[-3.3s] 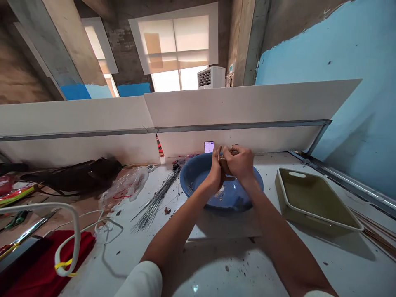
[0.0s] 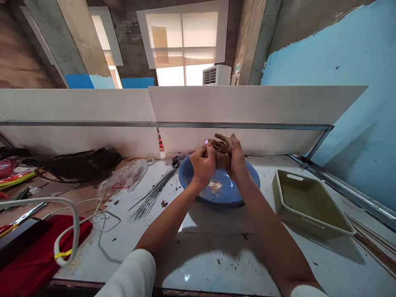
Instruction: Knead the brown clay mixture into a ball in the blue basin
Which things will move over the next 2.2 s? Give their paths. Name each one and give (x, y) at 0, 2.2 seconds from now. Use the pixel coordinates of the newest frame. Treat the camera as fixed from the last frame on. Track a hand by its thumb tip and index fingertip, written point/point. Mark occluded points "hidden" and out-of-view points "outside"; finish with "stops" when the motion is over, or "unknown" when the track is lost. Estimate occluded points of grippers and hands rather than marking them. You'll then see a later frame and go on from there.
brown clay lump: (220, 156) (208, 151)
left hand: (212, 142)/(218, 146) (203, 135)/(210, 143)
right hand: (233, 132)/(216, 135) (209, 148)/(207, 139)

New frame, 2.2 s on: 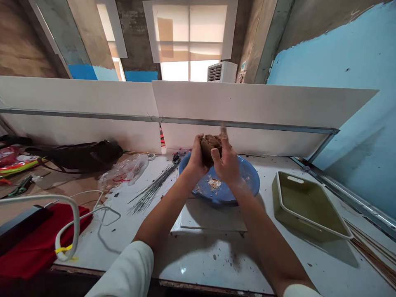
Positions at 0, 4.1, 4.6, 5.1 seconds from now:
brown clay lump: (210, 148) (214, 154) (219, 153) (226, 155)
left hand: (206, 132)/(213, 141) (191, 128)/(212, 126) (196, 135)/(213, 129) (211, 137)/(224, 135)

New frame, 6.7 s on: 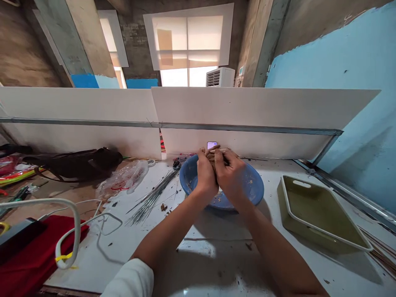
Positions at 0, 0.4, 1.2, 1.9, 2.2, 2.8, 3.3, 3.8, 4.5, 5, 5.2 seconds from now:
brown clay lump: (213, 162) (215, 160) (222, 164) (222, 167) (223, 166) (213, 165) (203, 160) (216, 162) (214, 160) (225, 160) (205, 157)
right hand: (216, 150)/(211, 159) (237, 142)/(224, 131) (253, 136)/(234, 124) (238, 143)/(218, 154) (257, 129)/(229, 130) (228, 152)/(219, 127) (221, 152)/(203, 135) unknown

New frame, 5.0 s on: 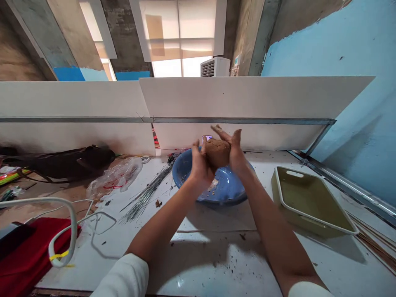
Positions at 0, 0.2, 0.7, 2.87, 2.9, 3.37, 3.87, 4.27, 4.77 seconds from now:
brown clay lump: (218, 153) (197, 151) (218, 153) (209, 155) (213, 156) (200, 156) (216, 157) (223, 162) (214, 158)
left hand: (197, 139)/(213, 134) (174, 128)/(187, 122) (190, 132)/(204, 122) (194, 137)/(205, 127) (194, 137)/(205, 127) (175, 130)/(187, 117) (187, 132)/(201, 126) (208, 144)/(225, 141) (197, 135)/(212, 132)
right hand: (238, 128)/(212, 121) (215, 140)/(190, 128) (239, 129)/(215, 119) (238, 138)/(206, 119) (246, 135)/(212, 116) (222, 137)/(202, 125) (242, 133)/(209, 119) (247, 137)/(222, 111) (232, 146)/(205, 123)

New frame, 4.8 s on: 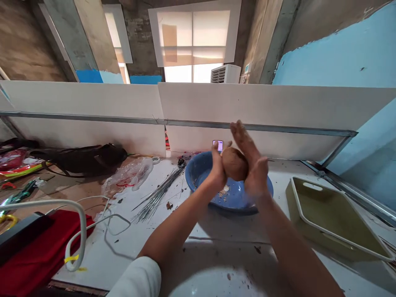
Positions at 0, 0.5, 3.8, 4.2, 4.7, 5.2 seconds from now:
brown clay lump: (235, 163) (228, 161) (233, 156) (236, 158) (238, 163) (209, 156)
left hand: (215, 139)/(229, 137) (204, 140)/(210, 132) unknown
right hand: (264, 152)/(230, 128) (268, 149)/(235, 124) (249, 141)/(227, 143) (269, 135)/(240, 122) (267, 131)/(232, 128) (230, 161)/(226, 130)

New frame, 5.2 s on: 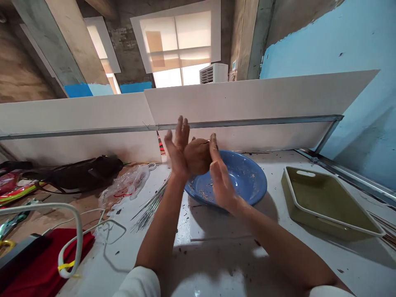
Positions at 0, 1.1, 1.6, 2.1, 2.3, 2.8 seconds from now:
brown clay lump: (197, 158) (215, 171) (218, 157) (222, 160) (227, 159) (211, 163)
right hand: (214, 161)/(211, 131) (215, 177)/(196, 155) (229, 139)/(225, 122) (236, 137)/(228, 122) (239, 129)/(224, 130) (216, 147)/(207, 156)

